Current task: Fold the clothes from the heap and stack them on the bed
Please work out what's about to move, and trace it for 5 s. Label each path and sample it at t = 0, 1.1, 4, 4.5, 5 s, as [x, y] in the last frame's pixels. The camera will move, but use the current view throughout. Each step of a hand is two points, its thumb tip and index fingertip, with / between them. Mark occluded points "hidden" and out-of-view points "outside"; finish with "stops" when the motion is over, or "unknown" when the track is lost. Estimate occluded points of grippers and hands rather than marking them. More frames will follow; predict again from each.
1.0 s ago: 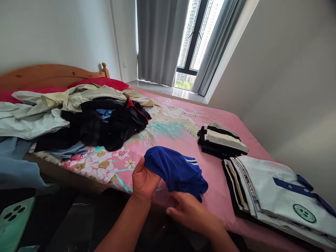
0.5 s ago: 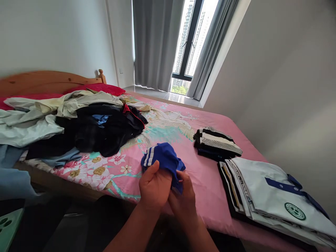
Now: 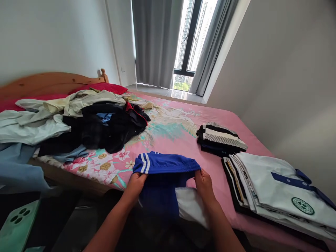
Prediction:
blue shorts with white stripes: [165, 181] [166, 181] [184, 141] [168, 177] [175, 126]
left hand: [152, 168]/[152, 169] [143, 167]/[145, 164] [88, 87]/[97, 87] [107, 110]/[103, 116] [137, 134]/[135, 125]
right hand: [196, 167]/[193, 173] [191, 174]/[192, 171] [306, 101]/[281, 88] [253, 119]/[238, 125] [219, 125]/[218, 127]

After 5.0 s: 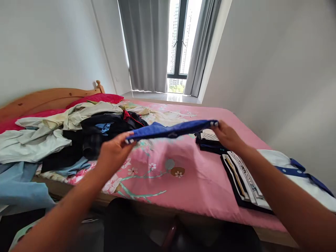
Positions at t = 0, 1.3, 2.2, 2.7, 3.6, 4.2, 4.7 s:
blue shorts with white stripes: [171, 130] [168, 167] [168, 167] [167, 168] [160, 170] [151, 170] [154, 171]
left hand: [135, 142]/[133, 133] [150, 204]/[149, 196] [151, 200]/[150, 197] [148, 212]/[144, 196] [147, 200]/[150, 195] [149, 199]/[149, 197] [151, 199]/[142, 189]
right hand: [211, 125]/[211, 127] [203, 183]/[205, 184] [199, 181]/[201, 179] [200, 193]/[206, 178] [181, 176]/[183, 166] [159, 208]/[151, 198] [160, 196]/[155, 198]

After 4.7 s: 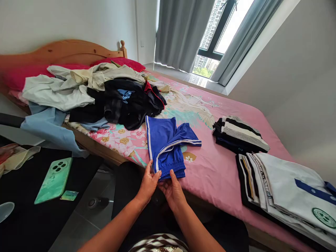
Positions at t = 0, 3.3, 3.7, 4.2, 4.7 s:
blue shorts with white stripes: [168, 147] [289, 181] [241, 174] [248, 191] [225, 138]
left hand: [161, 170]/[153, 160] [193, 160]/[188, 153] [184, 157]/[172, 135] [177, 160]/[173, 156] [174, 121]/[170, 120]
right hand: [170, 170]/[164, 171] outside outside outside [316, 108]/[303, 99]

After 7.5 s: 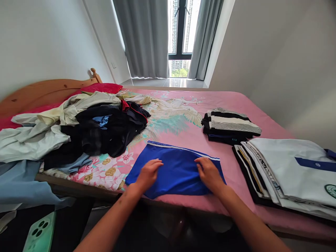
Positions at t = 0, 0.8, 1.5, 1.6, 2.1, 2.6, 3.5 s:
blue shorts with white stripes: [176, 172] [174, 170] [170, 167] [169, 168] [169, 168] [152, 170] [152, 169]
left hand: [157, 166]/[164, 164] [177, 157]/[172, 145] [192, 165]/[189, 153] [192, 166]/[189, 153] [174, 154]/[177, 149] [168, 164]/[166, 162] [159, 176]/[162, 172]
right hand: [199, 163]/[195, 161] [197, 162]/[201, 152] [218, 175]/[218, 183] [216, 174]/[215, 179] [206, 165]/[207, 154] [153, 157]/[155, 150] [175, 165]/[180, 157]

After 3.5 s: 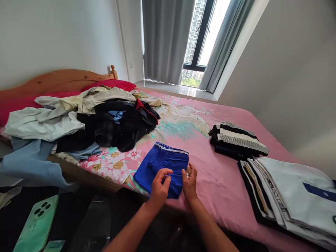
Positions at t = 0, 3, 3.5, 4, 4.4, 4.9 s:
blue shorts with white stripes: [162, 168] [179, 189] [210, 181] [253, 136] [238, 129] [237, 129]
right hand: [184, 168]/[188, 162] [212, 190]/[195, 183] [240, 177]/[224, 172] [271, 133]/[261, 130] [248, 133]/[246, 132] [246, 132]/[246, 133]

